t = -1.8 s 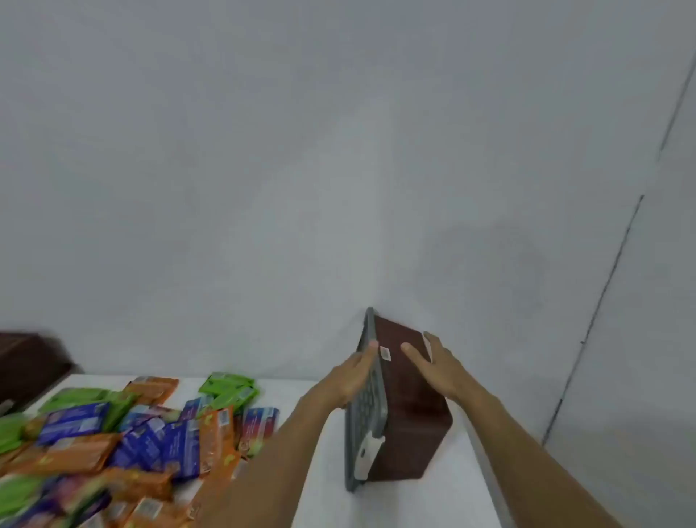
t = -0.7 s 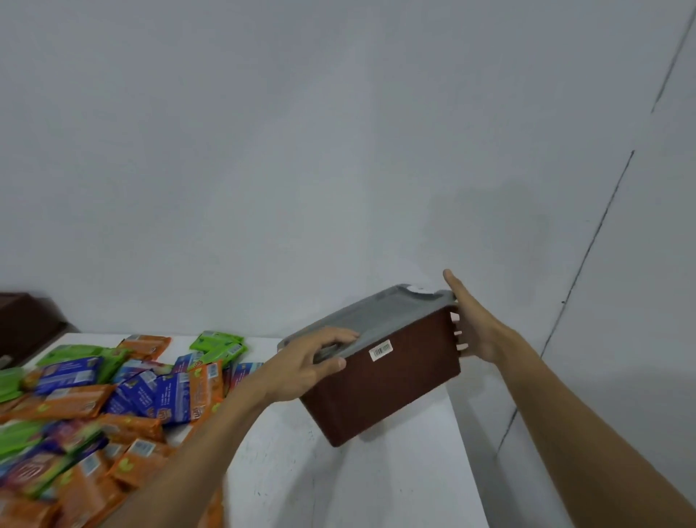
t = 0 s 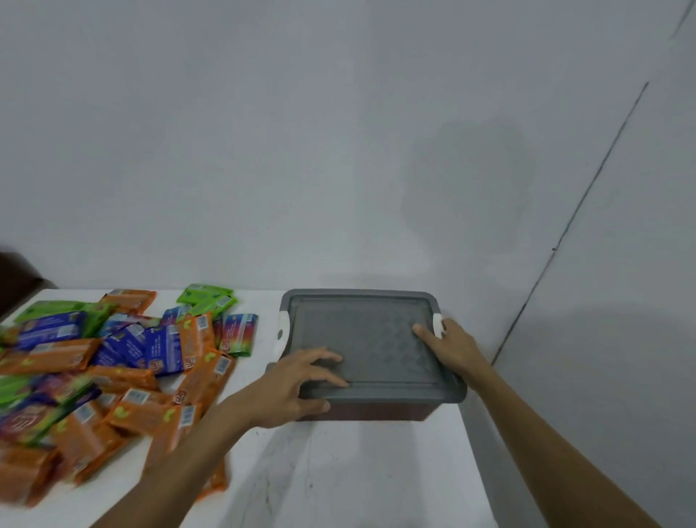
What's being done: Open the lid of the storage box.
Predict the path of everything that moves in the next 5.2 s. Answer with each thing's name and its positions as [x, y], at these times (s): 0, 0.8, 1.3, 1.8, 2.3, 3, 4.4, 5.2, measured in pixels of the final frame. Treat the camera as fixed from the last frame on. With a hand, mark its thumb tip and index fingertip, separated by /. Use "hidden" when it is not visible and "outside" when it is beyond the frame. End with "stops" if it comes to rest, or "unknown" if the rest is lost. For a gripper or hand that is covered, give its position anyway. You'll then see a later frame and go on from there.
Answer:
gray box lid: [364, 344] [357, 349] [357, 349] [353, 352] [349, 337] [297, 304] [352, 260] [353, 253]
left hand: [335, 404]/[349, 385] [278, 320]/[271, 325] [268, 330]/[278, 337] [271, 327]/[268, 328] [258, 303]/[258, 312] [211, 280]/[202, 292] [304, 264]/[289, 265] [293, 267]/[282, 276]
right hand: [414, 325]/[432, 333] [426, 324]/[434, 358] [437, 329]/[421, 344] [424, 334]/[430, 336] [434, 302]/[437, 341] [379, 281]/[394, 306] [393, 263]/[411, 266] [404, 269]/[417, 272]

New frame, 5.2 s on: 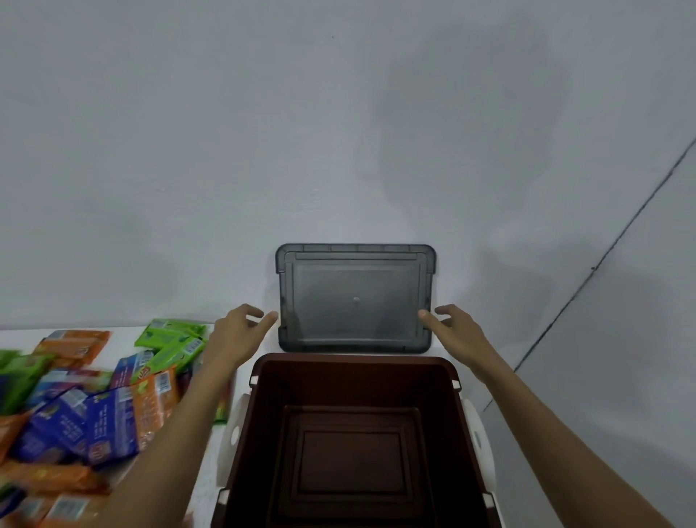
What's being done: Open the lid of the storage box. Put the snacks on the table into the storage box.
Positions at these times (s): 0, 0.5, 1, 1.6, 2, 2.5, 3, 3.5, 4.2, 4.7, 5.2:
brown storage box: [353, 446] [359, 452] [362, 386] [363, 389] stops
rainbow snack packet: [208, 390] [208, 390] [208, 390] [208, 390] [208, 390] [208, 390] [203, 389] [200, 385] [162, 397] [209, 387] [295, 371]
blue snack packet: [112, 425] [112, 425] [112, 425] [112, 425] [112, 425] [112, 425] [112, 425] [122, 421] [110, 420] [90, 377] [200, 362]
left hand: [277, 310]/[265, 318] [264, 413]/[250, 377] [280, 354]/[269, 336] [270, 350]/[257, 334] [160, 392]/[158, 374] [105, 420]/[117, 403] [88, 425]/[112, 405] [115, 413]/[103, 380] [104, 403]/[101, 384] [51, 364]/[55, 342] [156, 364]/[175, 337]
right hand: [421, 310]/[434, 307] [441, 397]/[454, 358] [432, 343]/[442, 319] [422, 348]/[447, 324] [287, 353]/[305, 328] [174, 386]/[208, 377] [190, 398]/[224, 377] [197, 387]/[217, 377] [152, 359]/[184, 366] [225, 336]/[222, 344] [327, 339]/[325, 338]

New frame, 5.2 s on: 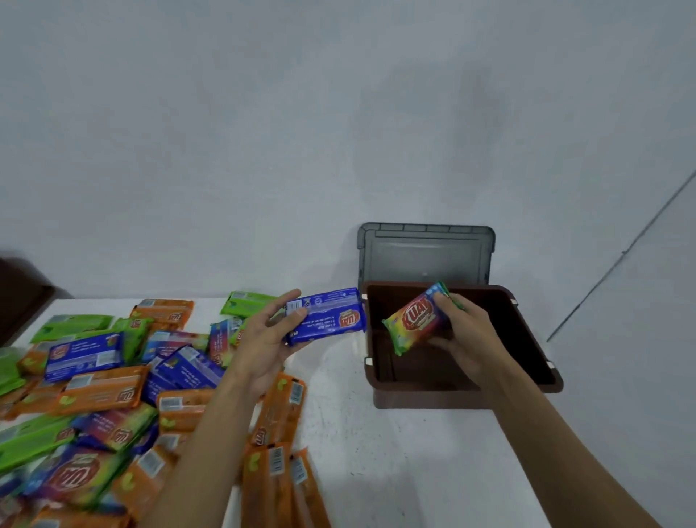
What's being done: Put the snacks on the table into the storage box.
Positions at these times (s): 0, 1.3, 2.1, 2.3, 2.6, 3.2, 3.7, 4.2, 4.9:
rainbow snack packet: [418, 318] [403, 338] [396, 341] stops
blue snack packet: [325, 315] [389, 302] [431, 306] [439, 318] [440, 336] [400, 375] stops
left hand: [301, 312]/[301, 293] [372, 300]/[360, 289] [406, 283]/[411, 275] [382, 282]/[389, 281] [373, 317]/[373, 300] [372, 315]/[373, 299] [373, 314]/[374, 298] [291, 327]/[297, 314] [194, 369]/[197, 358]
right hand: [436, 295]/[428, 296] [413, 328]/[427, 330] [436, 271]/[405, 292] [440, 289]/[426, 303] [439, 316]/[441, 319] [411, 372]/[416, 354] [413, 367]/[421, 345] [374, 308]/[379, 311] [278, 337]/[287, 342]

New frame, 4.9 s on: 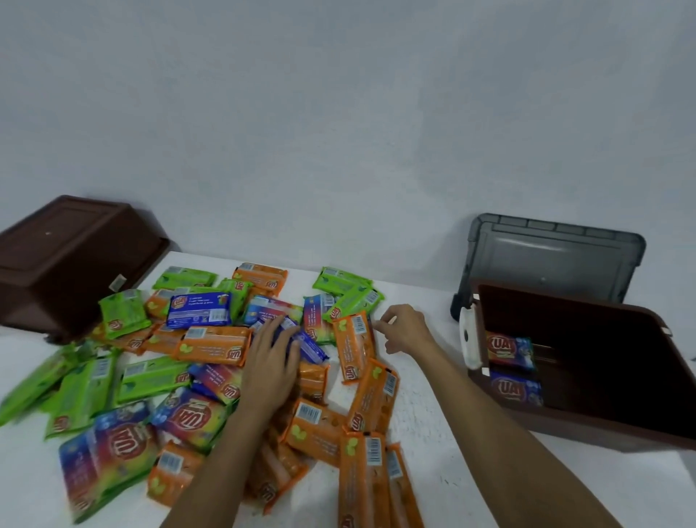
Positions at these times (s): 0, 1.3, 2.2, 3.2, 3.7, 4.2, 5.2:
rainbow snack packet: hidden [363, 334] [383, 321] [458, 316] [552, 334] [512, 343] [511, 347]
blue snack packet: [300, 341] [295, 334] [293, 333] [346, 298] [473, 299] [500, 313] [560, 315]
left hand: [296, 341]/[295, 329] [293, 341]/[295, 326] [302, 343]/[288, 306] [347, 288]/[336, 279] [465, 291]/[447, 285] [494, 303]/[469, 296] [559, 294]/[550, 290]
right hand: [374, 323]/[382, 329] [336, 343]/[370, 301] [381, 317]/[373, 306] [472, 307]/[477, 299] [560, 328]/[564, 327] [519, 341]/[535, 340] [590, 287]/[537, 297]

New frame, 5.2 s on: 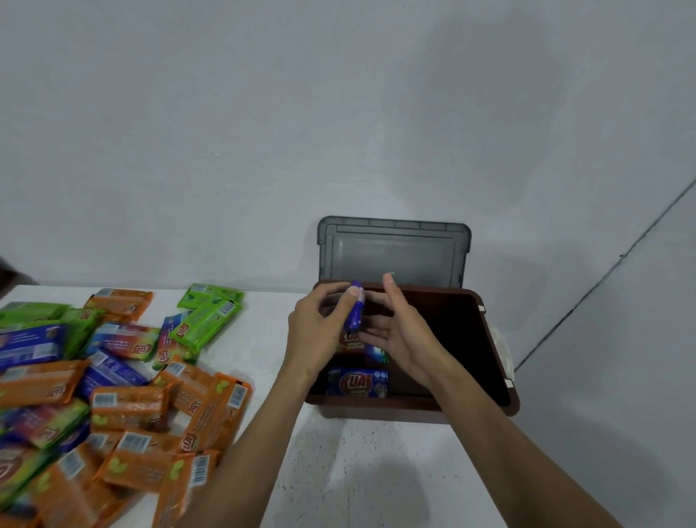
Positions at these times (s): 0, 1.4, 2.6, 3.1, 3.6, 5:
blue snack packet: [355, 307] [356, 381] stops
rainbow snack packet: [172, 340] [172, 340] [172, 340] [172, 340] [173, 330] [220, 306]
blue snack packet: [111, 373] [111, 373] [111, 373] [111, 373] [117, 375] [126, 327]
left hand: [352, 288]/[354, 284] [316, 314]/[316, 299] [115, 362]/[115, 350] [86, 358]/[110, 353] [104, 352]/[107, 348] [104, 317]/[113, 311]
right hand: [382, 277]/[355, 292] [371, 376]/[381, 359] [183, 340]/[207, 344] [141, 346]/[192, 306] [153, 346]/[203, 299] [209, 297]/[222, 282]

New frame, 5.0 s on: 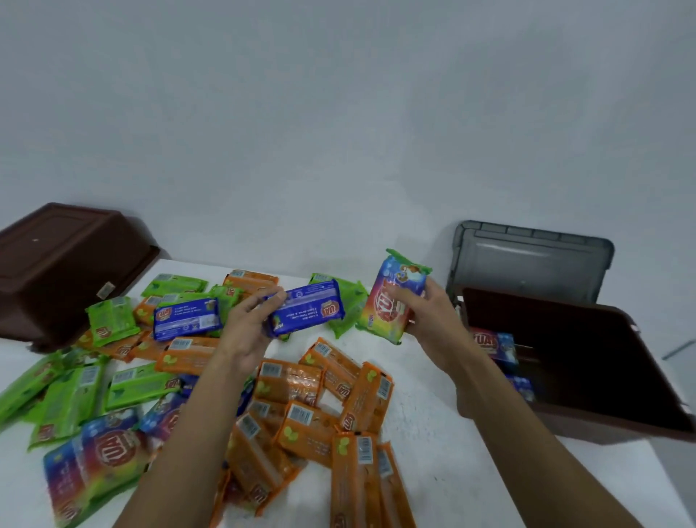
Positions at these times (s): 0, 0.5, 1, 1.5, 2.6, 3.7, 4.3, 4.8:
rainbow snack packet: [394, 297] [525, 310] [519, 334] [494, 342] stops
blue snack packet: [304, 307] [389, 310] [447, 317] [452, 316] [525, 321] [508, 382] stops
left hand: [283, 295]/[284, 291] [373, 302]/[382, 297] [439, 302]/[461, 314] [460, 299]/[464, 302] [488, 279]/[490, 260] [464, 314]/[462, 302] [395, 336]/[400, 323] [250, 351]/[249, 340]
right hand: [387, 288]/[392, 275] [532, 302]/[542, 298] [520, 331]/[529, 327] [497, 339]/[515, 339] [533, 309]/[522, 317] [516, 379]/[521, 360] [490, 314]/[501, 315] [345, 317]/[355, 313]

